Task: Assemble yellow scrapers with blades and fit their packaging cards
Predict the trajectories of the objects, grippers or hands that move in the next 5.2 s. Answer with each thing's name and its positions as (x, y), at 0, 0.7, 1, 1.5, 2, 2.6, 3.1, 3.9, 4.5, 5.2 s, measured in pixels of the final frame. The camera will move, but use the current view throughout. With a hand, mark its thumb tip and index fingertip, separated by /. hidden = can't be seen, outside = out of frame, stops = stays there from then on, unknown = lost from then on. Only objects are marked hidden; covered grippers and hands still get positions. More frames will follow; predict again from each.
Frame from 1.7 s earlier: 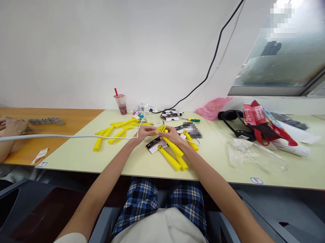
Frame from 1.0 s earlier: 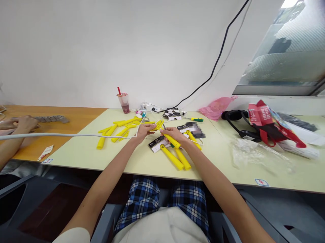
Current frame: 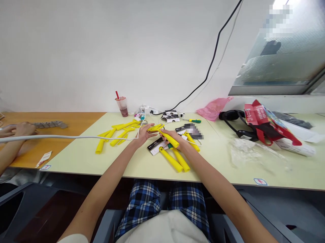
left hand: (152, 123)/(155, 124) (156, 127)/(156, 125) (157, 128)/(156, 126) (156, 128)/(157, 125) (157, 129)/(157, 125) (158, 130)/(160, 125) (157, 120)/(160, 112) (160, 122)/(158, 126) stops

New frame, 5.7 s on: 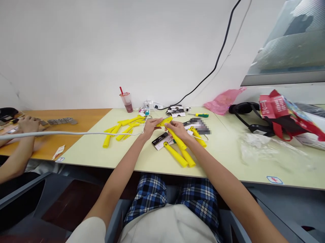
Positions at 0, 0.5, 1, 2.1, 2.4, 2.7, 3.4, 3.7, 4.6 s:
thin metal scraper blade: hidden hidden hidden hidden (150, 125) (151, 125) (153, 122) (159, 122) hidden
left hand: (163, 118)/(163, 121) (148, 135)/(146, 135) (152, 135)/(150, 134) unknown
right hand: (164, 123)/(168, 128) (169, 118)/(173, 123) (162, 125)/(166, 129) (162, 126)/(165, 129) (162, 126)/(165, 129) (162, 126)/(165, 129) (163, 125)/(165, 129) stops

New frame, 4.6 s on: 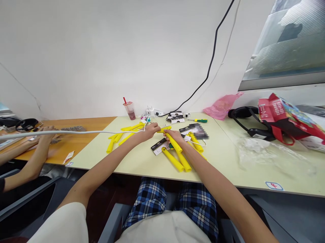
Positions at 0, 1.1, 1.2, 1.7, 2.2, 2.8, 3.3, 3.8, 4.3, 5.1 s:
left hand: (155, 130)/(160, 132) (167, 127)/(167, 127) (168, 127)/(167, 127) (166, 125)/(165, 123) (155, 126)/(157, 129) (157, 129)/(158, 131) (157, 129)/(157, 131) (157, 129)/(156, 132) (160, 132)/(161, 125) (171, 132)/(176, 122)
right hand: (163, 130)/(165, 132) (161, 130)/(164, 133) (160, 131)/(164, 134) (160, 131)/(164, 134) (161, 129)/(165, 134) (159, 131)/(164, 136) (159, 131)/(164, 136) (159, 131)/(164, 136) (163, 128)/(166, 133) (172, 124)/(174, 130)

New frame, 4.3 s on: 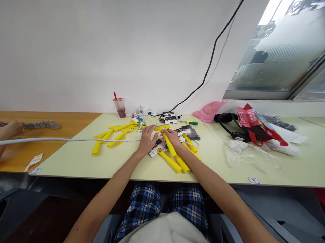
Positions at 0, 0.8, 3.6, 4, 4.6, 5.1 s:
yellow scraper: (168, 140) (172, 138) hidden (138, 131) (133, 127) (132, 128)
green and yellow screwdriver: hidden hidden hidden (159, 117) (157, 132) (148, 125)
thin metal scraper blade: (162, 125) hidden hidden hidden (135, 114) (135, 114)
left hand: (157, 132)/(158, 125) (169, 133)/(173, 122) (146, 143)/(148, 137) (141, 125)/(138, 121) (134, 121)/(131, 119) (134, 122)/(131, 118)
right hand: (160, 128)/(163, 133) (170, 124)/(171, 130) unknown

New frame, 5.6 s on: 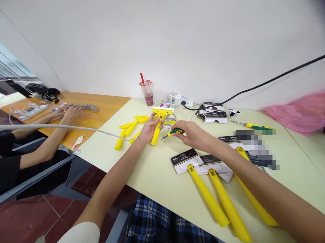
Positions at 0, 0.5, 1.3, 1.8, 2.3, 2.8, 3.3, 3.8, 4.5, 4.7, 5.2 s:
yellow scraper: (158, 126) (158, 127) (165, 135) (165, 136) (166, 136) (166, 136) (166, 136) (166, 137) (166, 137) (168, 138) (171, 141)
green and yellow screwdriver: (174, 132) (175, 131) (192, 113) (191, 116) (192, 115) (191, 116) (192, 118) (192, 116) (190, 120) (189, 119) (188, 117)
thin metal scraper blade: (164, 108) (163, 109) (181, 125) (182, 126) (182, 126) (183, 127) (184, 129) (184, 128) (183, 129) hidden hidden
left hand: (160, 120)/(156, 112) (160, 120)/(156, 110) (172, 130)/(173, 125) (173, 131)/(173, 126) (173, 131)/(175, 127) (173, 132)/(175, 128) (174, 133)/(175, 128) (174, 132)/(175, 128) (174, 132)/(174, 128) (178, 133)/(175, 128) (180, 132)/(175, 127)
right hand: (174, 133)/(170, 132) (175, 133)/(171, 132) (192, 115)/(188, 114) (190, 118)/(187, 117) (192, 117)/(188, 116) (191, 118)/(187, 117) (191, 119)/(187, 119) (191, 117)/(189, 118) (188, 121)/(185, 121) (185, 121)/(184, 116) (183, 117)/(182, 115)

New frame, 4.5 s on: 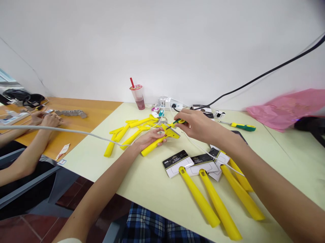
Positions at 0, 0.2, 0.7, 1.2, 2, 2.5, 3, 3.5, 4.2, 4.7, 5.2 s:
green and yellow screwdriver: (178, 122) (178, 121) (176, 120) (172, 122) (173, 122) (173, 122) (172, 122) (169, 122) (173, 121) (172, 122) (168, 122)
left hand: (165, 135)/(165, 131) (168, 135)/(166, 131) (170, 134)/(166, 130) (166, 132)/(162, 127) (164, 129)/(159, 125) (166, 131)/(160, 127) (164, 129)/(158, 124) (162, 127)/(156, 123) (166, 131)/(159, 126) (166, 131)/(161, 126) (163, 128)/(158, 123)
right hand: (177, 124)/(174, 124) (173, 123)/(173, 119) (171, 120)/(170, 117) (170, 123)/(170, 122) (171, 125)/(177, 120) (171, 123)/(175, 120) (173, 123)/(168, 121) (172, 125)/(173, 125) (169, 125)/(175, 122) (173, 123)/(165, 117) (175, 123)/(165, 121)

